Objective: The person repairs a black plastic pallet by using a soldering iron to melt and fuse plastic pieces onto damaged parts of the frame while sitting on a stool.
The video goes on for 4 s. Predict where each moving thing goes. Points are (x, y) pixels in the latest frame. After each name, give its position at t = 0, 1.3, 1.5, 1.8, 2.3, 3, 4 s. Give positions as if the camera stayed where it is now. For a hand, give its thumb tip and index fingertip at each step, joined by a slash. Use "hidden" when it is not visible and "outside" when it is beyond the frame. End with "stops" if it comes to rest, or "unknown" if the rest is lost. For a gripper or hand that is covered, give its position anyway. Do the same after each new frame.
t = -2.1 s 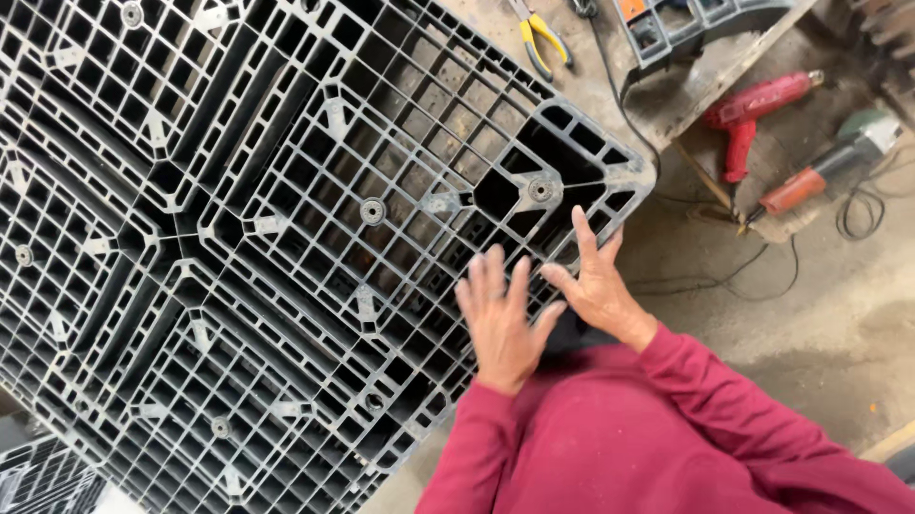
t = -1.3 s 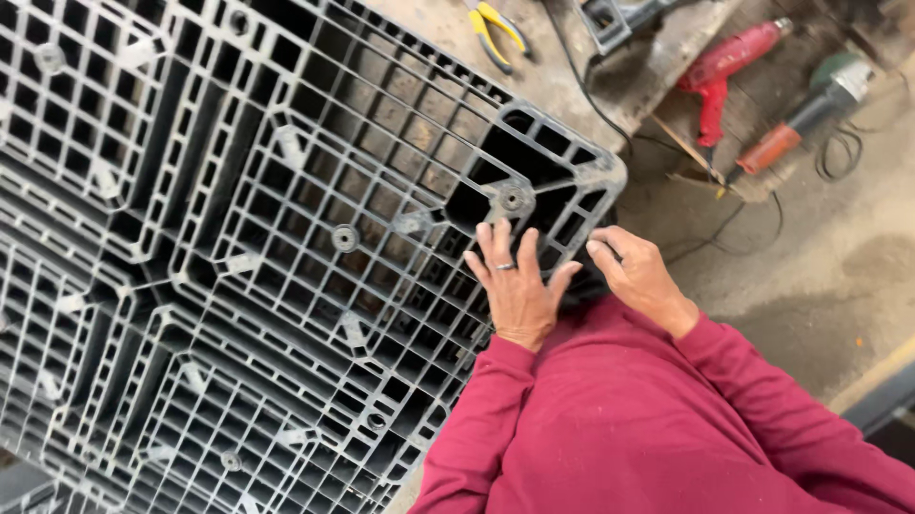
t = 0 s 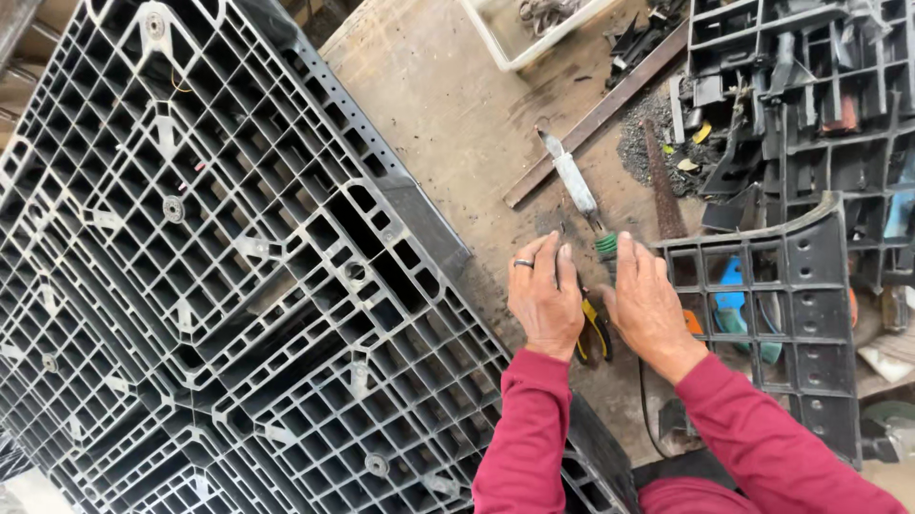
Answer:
soldering iron with green collar: (595, 224) outside outside outside outside (590, 251) (567, 439)
crumpled gray rag: (548, 13) outside outside outside outside (477, 281) (428, 401)
left hand: (563, 250)/(555, 234) outside outside outside outside (474, 313)/(449, 277) (417, 425)/(400, 404)
right hand: (605, 290)/(627, 232) (579, 76)/(590, 34) (576, 69)/(585, 20) (565, 71)/(574, 23) (570, 63)/(582, 13) (607, 334)/(606, 289) (589, 493)/(587, 449)

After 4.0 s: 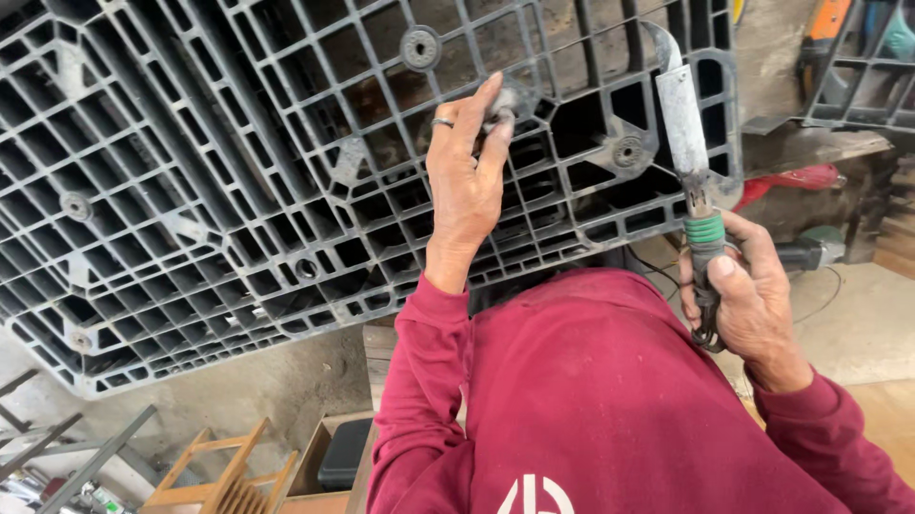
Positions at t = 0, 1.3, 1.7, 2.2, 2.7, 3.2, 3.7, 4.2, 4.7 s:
soldering iron with green collar: (696, 197) (714, 237) (742, 321) (729, 302) (737, 253) (741, 247) (739, 255) (726, 253) (714, 257)
crumpled gray rag: (500, 109) (602, 101) (611, 103) (537, 146) (535, 124) (537, 126) (539, 129) (550, 146) (551, 143)
left hand: (501, 124)/(491, 77) (619, 138)/(612, 74) (605, 129)/(607, 92) (524, 176)/(527, 136) (525, 162)/(516, 122) (525, 160)/(514, 122) (525, 161)/(516, 125) (532, 164)/(535, 142) (539, 165)/(542, 136)
right hand: (718, 258)/(711, 216) (728, 302)/(731, 255) (796, 383)/(789, 325) (808, 354)/(766, 299) (838, 285)/(794, 245) (828, 272)/(781, 239) (832, 273)/(783, 242) (810, 275)/(759, 237) (804, 283)/(748, 243)

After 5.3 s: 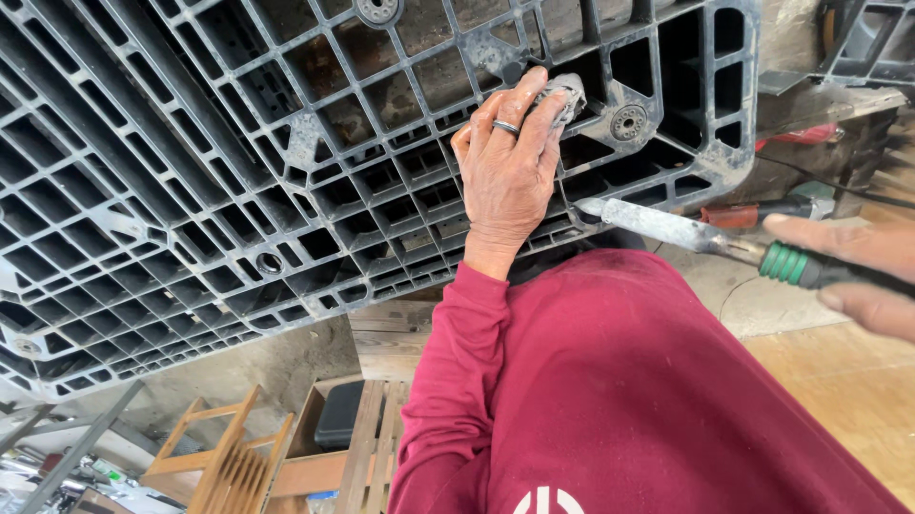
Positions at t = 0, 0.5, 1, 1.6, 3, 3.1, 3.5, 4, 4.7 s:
soldering iron with green collar: (736, 250) (685, 314) (689, 312) (688, 306) (682, 301) (681, 301) (680, 302) (683, 301) (700, 317)
crumpled gray rag: (563, 99) (574, 101) (577, 103) (605, 135) (594, 161) (594, 160) (598, 159) (602, 158) (609, 154)
left hand: (555, 131)/(561, 96) (566, 132)/(571, 98) (569, 133)/(571, 99) (583, 157)/(592, 137) (577, 187)/(590, 146) (576, 188)/(590, 146) (582, 185)/(594, 146) (584, 185)/(598, 149) (587, 184)/(601, 153)
right hand: (840, 296)/(790, 230) (720, 377)/(724, 317) (725, 377)/(731, 316) (722, 369)/(726, 305) (708, 348)/(714, 320) (703, 347)/(712, 318) (701, 345)/(713, 320) (703, 345)/(717, 315) (712, 389)/(723, 362)

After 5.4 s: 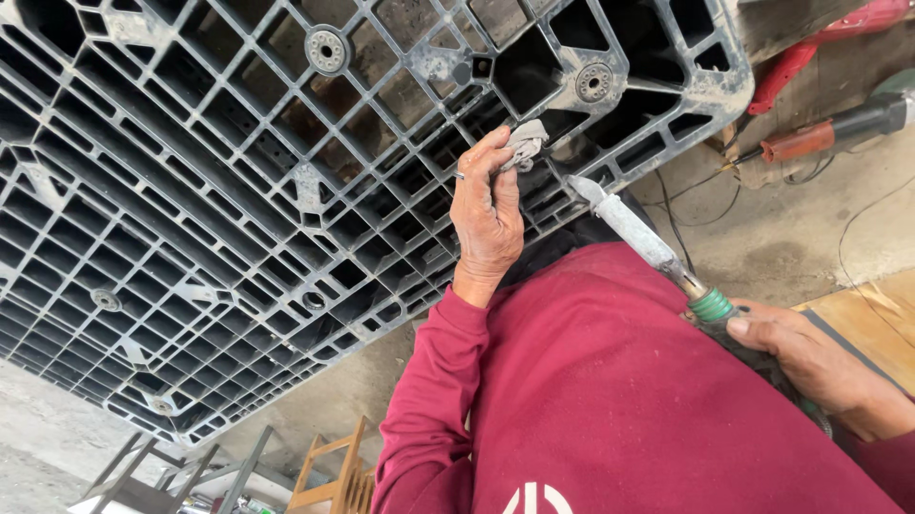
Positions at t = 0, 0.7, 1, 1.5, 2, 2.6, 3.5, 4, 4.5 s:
soldering iron with green collar: (683, 278) (678, 281) (687, 283) (713, 254) (720, 251) (715, 250) (713, 252) (717, 257) (697, 276)
right hand: (729, 317)/(695, 319) (727, 326)/(696, 319) (712, 349)/(721, 292) (768, 320)/(755, 250) (788, 319)/(763, 239) (782, 311)/(747, 235) (783, 292)/(751, 295) (783, 297)/(755, 304) (759, 314)/(725, 302)

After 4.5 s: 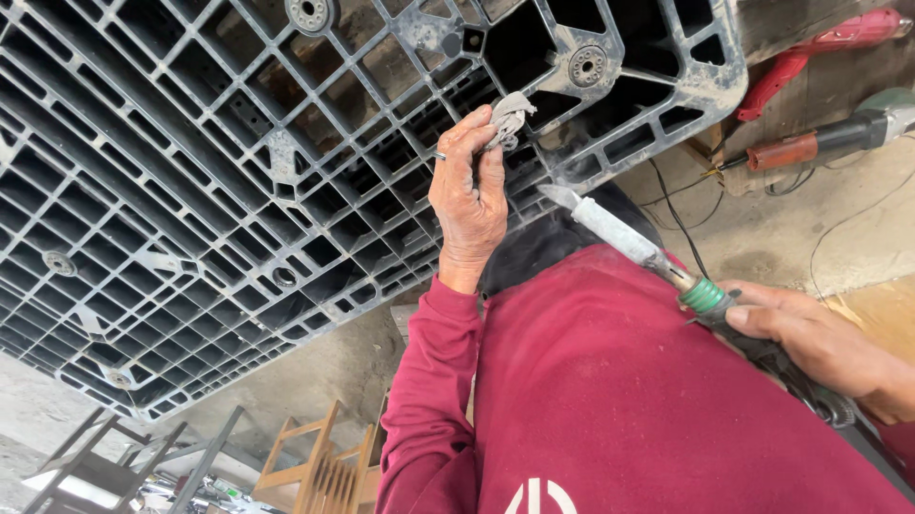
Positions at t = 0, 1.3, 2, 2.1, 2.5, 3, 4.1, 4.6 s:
soldering iron with green collar: (672, 273) (798, 191) (740, 172) (716, 170) (609, 187) (578, 204) (374, 229) (395, 191)
crumpled gray rag: (509, 120) (562, 165) (547, 177) (522, 177) (511, 213) (496, 263) (347, 314) (388, 279)
left hand: (497, 143)/(491, 129) (569, 176)/(561, 171) (543, 191)/(537, 178) (538, 190)/(531, 183) (527, 209)/(517, 207) (505, 291)/(494, 277) (340, 318)/(326, 299) (398, 275)/(400, 262)
right hand: (729, 312)/(697, 299) (832, 257)/(779, 226) (784, 237)/(733, 209) (760, 232)/(724, 211) (653, 238)/(623, 216) (597, 284)/(581, 230) (401, 286)/(400, 251) (421, 254)/(425, 218)

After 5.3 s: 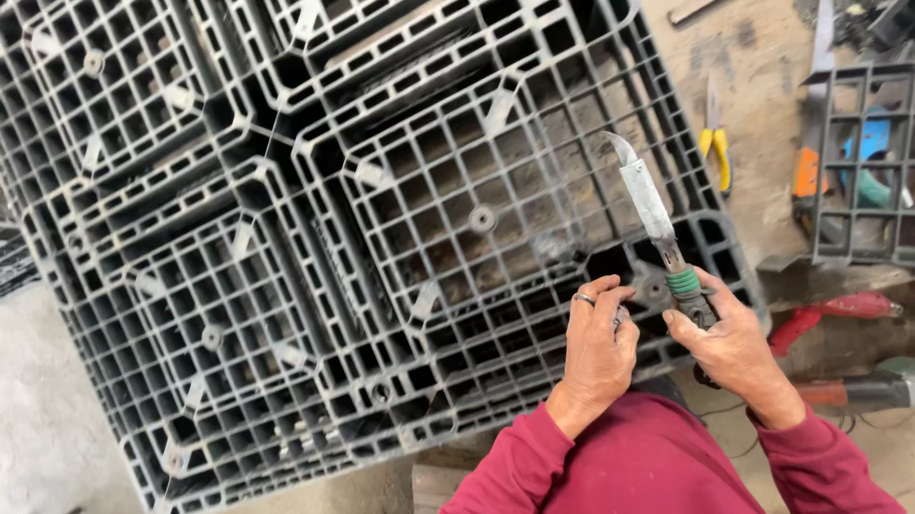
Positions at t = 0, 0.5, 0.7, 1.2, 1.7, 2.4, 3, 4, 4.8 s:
black plastic pallet: (272, 136) (260, 154) (266, 160) (286, 163) (308, 131) (359, 147) (320, 182) (351, 179) (303, 255)
soldering iron with green collar: (669, 254) (762, 170) (729, 173) (722, 198) (710, 260) (703, 269) (733, 189) (722, 158) (629, 122)
crumpled gray rag: (618, 320) hidden hidden hidden hidden hidden hidden (649, 281) hidden
left hand: (626, 315)/(629, 292) (706, 259)/(709, 219) (704, 265)/(696, 250) (709, 279)/(711, 263) (685, 328)/(690, 311) (635, 351)/(642, 333) (651, 190)/(622, 184) (664, 278)/(630, 256) (661, 236)/(653, 215)
right hand: (670, 316)/(680, 273) (763, 245)/(790, 187) (734, 242)/(749, 192) (739, 265)/(750, 212) (728, 320)/(736, 267) (721, 325)/(717, 279) (745, 244)/(733, 214) (748, 214)/(735, 174) (658, 162)/(658, 123)

